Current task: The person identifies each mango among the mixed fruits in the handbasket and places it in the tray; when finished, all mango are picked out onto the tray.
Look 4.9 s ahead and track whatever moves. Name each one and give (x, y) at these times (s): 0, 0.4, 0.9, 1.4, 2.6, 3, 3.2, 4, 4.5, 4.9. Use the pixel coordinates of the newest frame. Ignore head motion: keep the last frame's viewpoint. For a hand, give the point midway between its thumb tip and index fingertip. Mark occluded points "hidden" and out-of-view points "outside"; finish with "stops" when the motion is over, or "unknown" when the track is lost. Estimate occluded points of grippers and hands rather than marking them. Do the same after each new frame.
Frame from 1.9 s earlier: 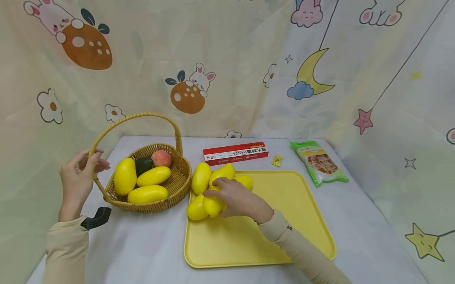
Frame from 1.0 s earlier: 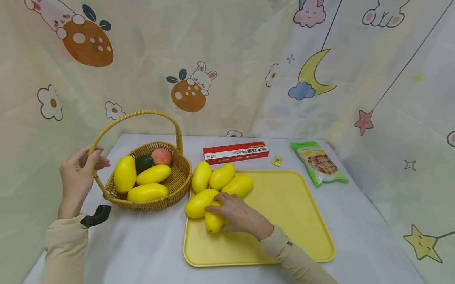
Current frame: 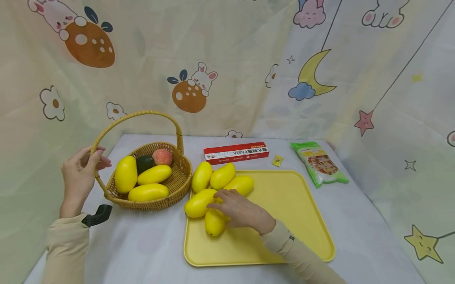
yellow mango: (155, 175) (155, 175) (155, 175) (155, 175) (152, 178) (153, 178) (153, 177) (161, 178) (165, 178) (166, 172)
right hand: (217, 218) (206, 203) (178, 183) (161, 176) (152, 178) (153, 177) (153, 175) (161, 179) (166, 179) (170, 174)

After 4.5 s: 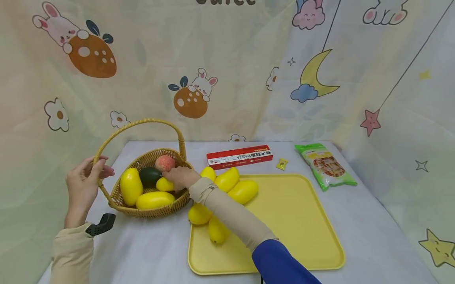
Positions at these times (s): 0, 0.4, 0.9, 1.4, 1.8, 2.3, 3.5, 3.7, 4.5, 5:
yellow mango: (167, 185) (167, 179) (197, 180) (229, 193) (240, 201) (245, 203) (248, 209) (249, 209) (255, 213) (255, 213)
right hand: (169, 185) (172, 180) (201, 181) (235, 192) (246, 198) (251, 201) (250, 210) (250, 211) (210, 194) (172, 195)

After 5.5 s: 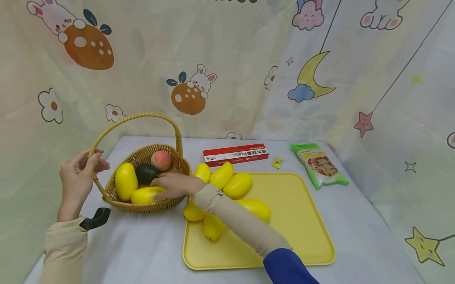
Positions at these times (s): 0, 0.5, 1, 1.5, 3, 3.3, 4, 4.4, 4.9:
yellow mango: (149, 196) (148, 196) (148, 196) (149, 192) (231, 171) (250, 170) (266, 176) (266, 178) (266, 181)
right hand: (152, 195) (153, 196) (151, 195) (154, 191) (236, 172) (256, 171) (272, 177) (271, 179) (270, 181)

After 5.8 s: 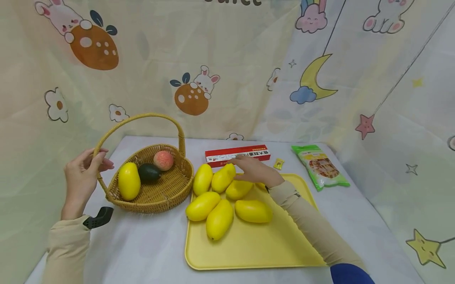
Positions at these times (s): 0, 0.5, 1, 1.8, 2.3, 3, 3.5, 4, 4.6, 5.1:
yellow mango: (129, 181) (129, 181) (129, 181) (129, 181) (130, 186) (135, 193) (137, 193) (143, 181) (172, 176) (213, 179)
right hand: (232, 172) (185, 177) (160, 179) (131, 175) (123, 183) (129, 195) (135, 194) (142, 184) (171, 177) (213, 182)

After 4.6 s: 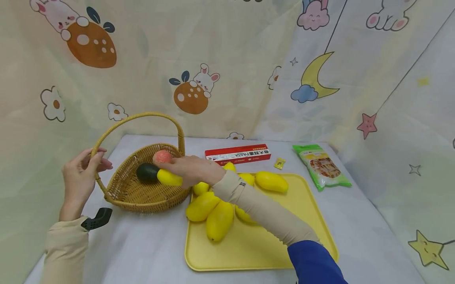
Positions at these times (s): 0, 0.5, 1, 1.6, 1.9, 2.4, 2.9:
yellow mango: (171, 177) (213, 180) (246, 188) (259, 192) (261, 194) (261, 199) (261, 200)
right hand: (170, 178) (213, 183) (247, 191) (261, 194) (262, 197) stops

